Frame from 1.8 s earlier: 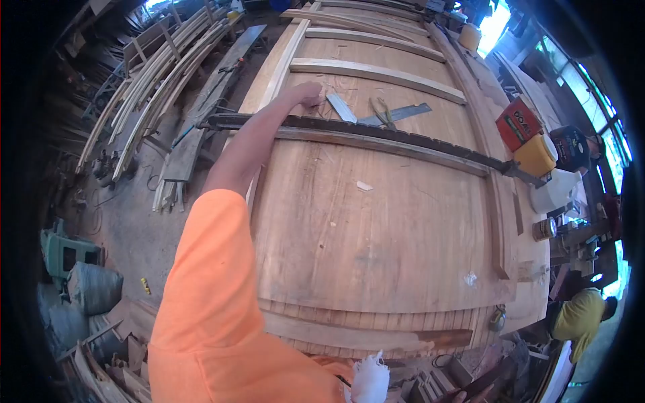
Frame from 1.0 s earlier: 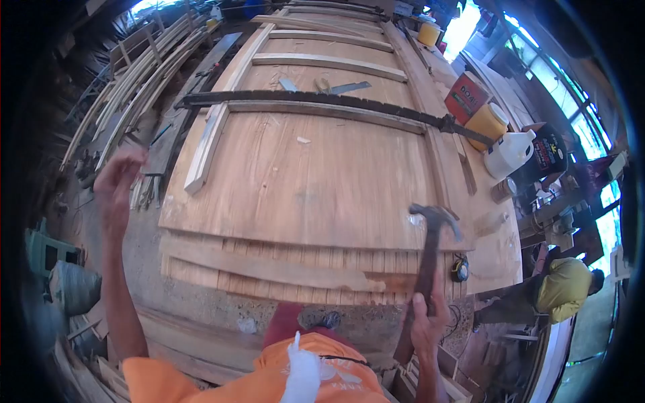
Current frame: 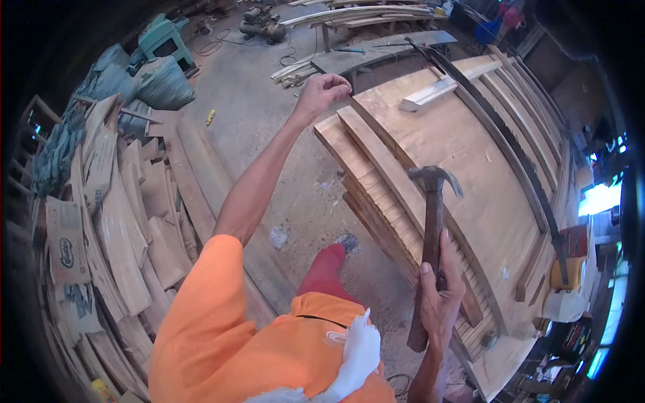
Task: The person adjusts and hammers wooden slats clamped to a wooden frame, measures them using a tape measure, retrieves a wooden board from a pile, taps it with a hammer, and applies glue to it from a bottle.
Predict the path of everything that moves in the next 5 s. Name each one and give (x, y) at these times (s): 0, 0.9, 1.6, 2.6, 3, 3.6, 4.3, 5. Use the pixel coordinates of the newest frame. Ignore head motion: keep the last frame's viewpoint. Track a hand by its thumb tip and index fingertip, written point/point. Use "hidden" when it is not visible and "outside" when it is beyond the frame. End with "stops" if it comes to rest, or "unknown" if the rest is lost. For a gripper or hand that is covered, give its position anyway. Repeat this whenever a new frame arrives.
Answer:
claw hammer with wooden handle: (432, 240) (373, 145) (379, 130) (381, 136) (375, 139) (388, 126) (427, 139) (484, 211)
wooden board with dark brown end: (403, 188) (403, 188) (403, 188) (403, 188) (398, 168) (397, 176) (456, 208) (523, 300)
left hand: (348, 86)/(350, 85) (347, 106)/(346, 102) (346, 105)/(347, 103) (348, 168)/(349, 155) (415, 225)/(424, 195) (409, 228)/(415, 202) (421, 227)/(431, 203) (435, 246)/(461, 231)
right hand: (428, 265)/(449, 231) (365, 143)/(370, 118) (368, 132)/(377, 99) (373, 139)/(379, 107) (368, 140)/(377, 106) (372, 139)/(384, 105) (445, 163)/(465, 134) (518, 352)/(522, 358)

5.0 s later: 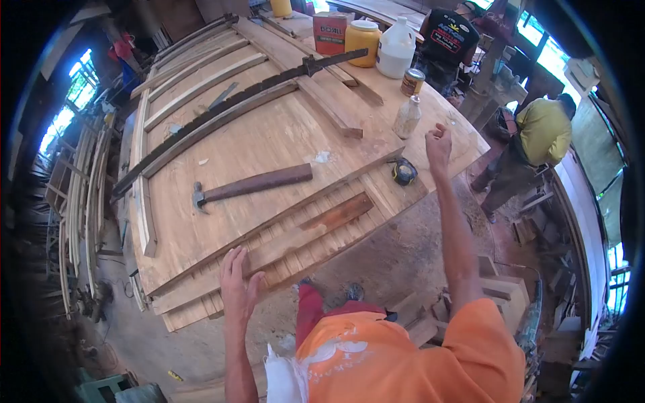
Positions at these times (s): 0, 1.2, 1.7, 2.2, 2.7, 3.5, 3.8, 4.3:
wooden board with dark brown end: (274, 250) (230, 312) (176, 356) (187, 365) (190, 361) (209, 359) (214, 357) (211, 369)
translucent plastic glue bottle: (407, 118) (463, 131) (373, 277) (350, 310) (353, 315) (309, 322) (313, 323) (276, 324)
left hand: (259, 271)/(243, 246) (238, 318)/(226, 278) (184, 354)/(203, 332) (202, 365)/(218, 341) (208, 364)/(219, 339) (223, 362)/(235, 344) (226, 361)/(236, 341) (222, 370)/(241, 354)
right hand: (428, 130)/(437, 122) (466, 141)/(468, 122) (400, 299)/(380, 271) (368, 345)/(362, 303) (374, 354)/(370, 313) (315, 365)/(353, 303) (298, 374)/(379, 270) (269, 361)/(304, 266)

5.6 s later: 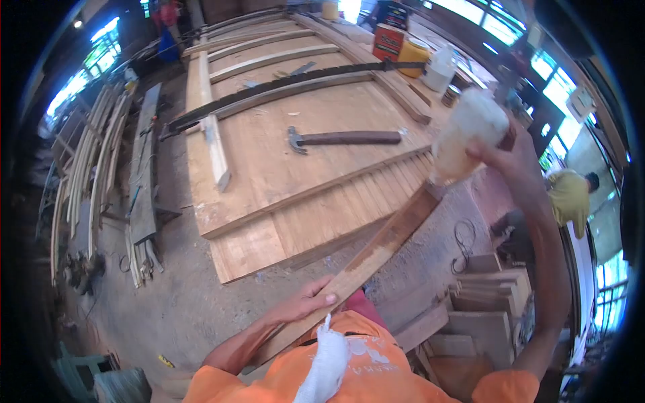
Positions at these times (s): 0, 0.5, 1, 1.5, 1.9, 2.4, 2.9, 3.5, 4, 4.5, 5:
wooden board with dark brown end: (353, 276) (365, 264) (366, 259) (363, 258) (363, 260) (366, 260) (366, 260) (369, 263) (373, 260) stops
translucent plastic glue bottle: (468, 135) (498, 130) (499, 137) (490, 142) (503, 143) (505, 142) (511, 139) (506, 135) (510, 139) (511, 143) (513, 144)
left hand: (338, 299)/(348, 279) (337, 296)/(347, 274) (339, 293)/(348, 274) (337, 289)/(348, 275) (335, 292)/(347, 276) (341, 288)/(350, 275) (340, 289)/(351, 274) (340, 294)/(350, 272) (346, 290)/(354, 271) (347, 288)/(354, 274) (345, 285)/(353, 272)
right hand: (470, 142)/(474, 102) (501, 136)/(505, 102) (497, 150)/(507, 108) (492, 157)/(500, 114) (501, 155)/(509, 120) (504, 152)/(510, 116) (512, 147)/(517, 113) (506, 141)/(510, 113) (512, 142)/(513, 120) (513, 144)/(514, 122) (518, 147)/(520, 128)

